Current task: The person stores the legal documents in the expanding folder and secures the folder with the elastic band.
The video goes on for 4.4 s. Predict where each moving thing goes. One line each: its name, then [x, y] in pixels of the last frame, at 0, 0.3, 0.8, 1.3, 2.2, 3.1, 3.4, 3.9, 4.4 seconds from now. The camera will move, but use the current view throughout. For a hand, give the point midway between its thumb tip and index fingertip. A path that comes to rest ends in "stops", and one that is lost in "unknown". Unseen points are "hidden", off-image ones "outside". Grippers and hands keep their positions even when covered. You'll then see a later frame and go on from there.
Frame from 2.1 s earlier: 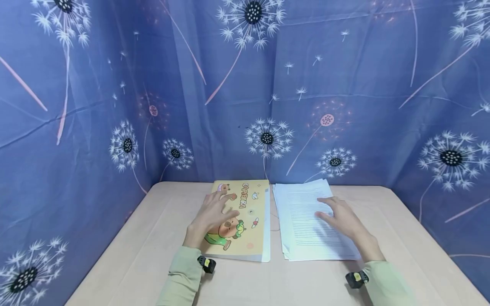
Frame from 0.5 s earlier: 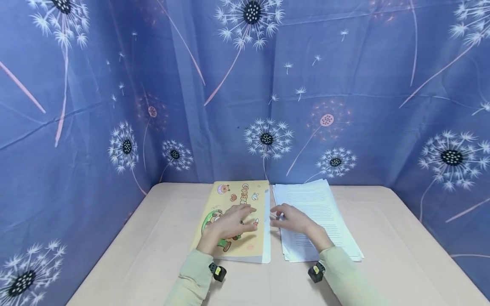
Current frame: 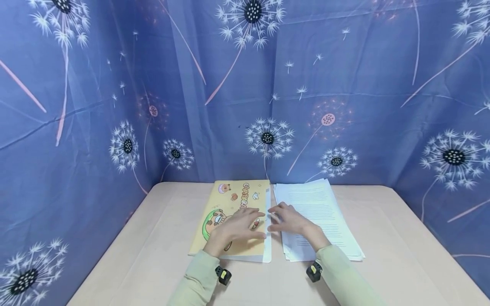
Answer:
left hand: [268, 225] [270, 230] [272, 236] [269, 227] [257, 209] [238, 193] [230, 189] [221, 185] [215, 183]

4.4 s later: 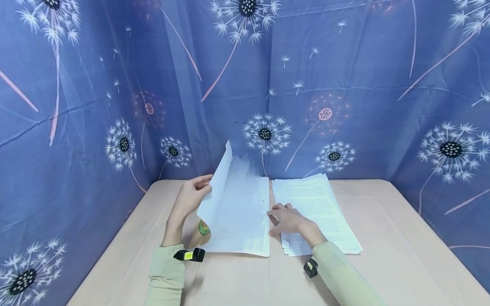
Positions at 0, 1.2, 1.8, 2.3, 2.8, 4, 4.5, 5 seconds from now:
right hand: [270, 223] [272, 221] [279, 222] [279, 211] [307, 205] [337, 205] [335, 209] [341, 206]

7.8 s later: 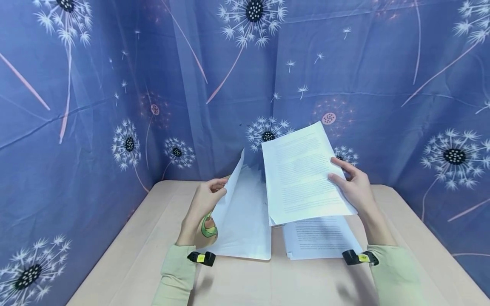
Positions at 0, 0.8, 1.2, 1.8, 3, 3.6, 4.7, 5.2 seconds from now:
yellow cartoon expanding folder: [239, 214] [237, 216] [236, 217] [233, 221] [235, 225] [235, 226] [236, 225] [238, 222]
bunch of printed white documents: [304, 175] [282, 173] [279, 176] [270, 186] [253, 196] [249, 197] [246, 198] [243, 198]
right hand: [335, 165] [311, 163] [306, 166] [297, 174] [276, 179] [268, 183] [262, 181] [253, 187]

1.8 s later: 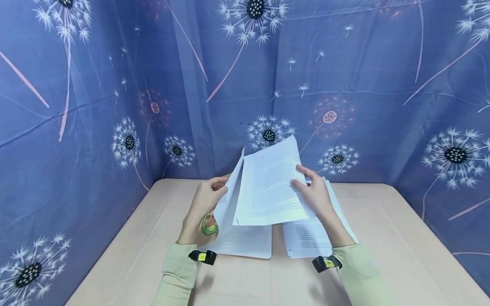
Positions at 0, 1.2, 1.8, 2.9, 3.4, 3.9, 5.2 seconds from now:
bunch of printed white documents: [270, 184] [254, 194] [249, 195] [247, 196] [243, 197] [239, 197] [234, 193]
right hand: [297, 172] [276, 178] [268, 181] [263, 180] [254, 186] [248, 194] [273, 200]

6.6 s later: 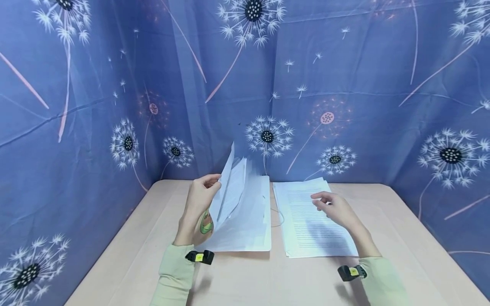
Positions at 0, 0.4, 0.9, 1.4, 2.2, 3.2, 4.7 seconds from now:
right hand: [315, 199] [322, 201] [330, 206] [334, 211] [339, 216] [344, 212] [347, 210]

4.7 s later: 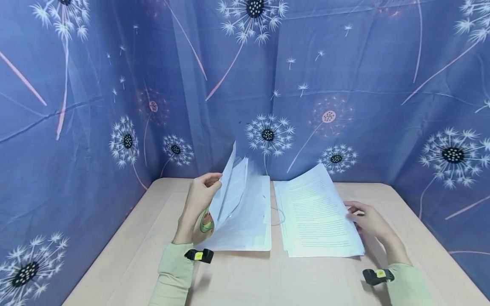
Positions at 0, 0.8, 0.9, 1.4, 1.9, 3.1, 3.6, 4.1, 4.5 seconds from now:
bunch of printed white documents: [317, 212] [322, 203] [324, 202] [328, 195] [322, 184] [298, 176] [287, 179] [275, 184] [268, 186]
right hand: [347, 209] [358, 205] [360, 204] [364, 199] [359, 191] [335, 183] [323, 184] [311, 187] [303, 187]

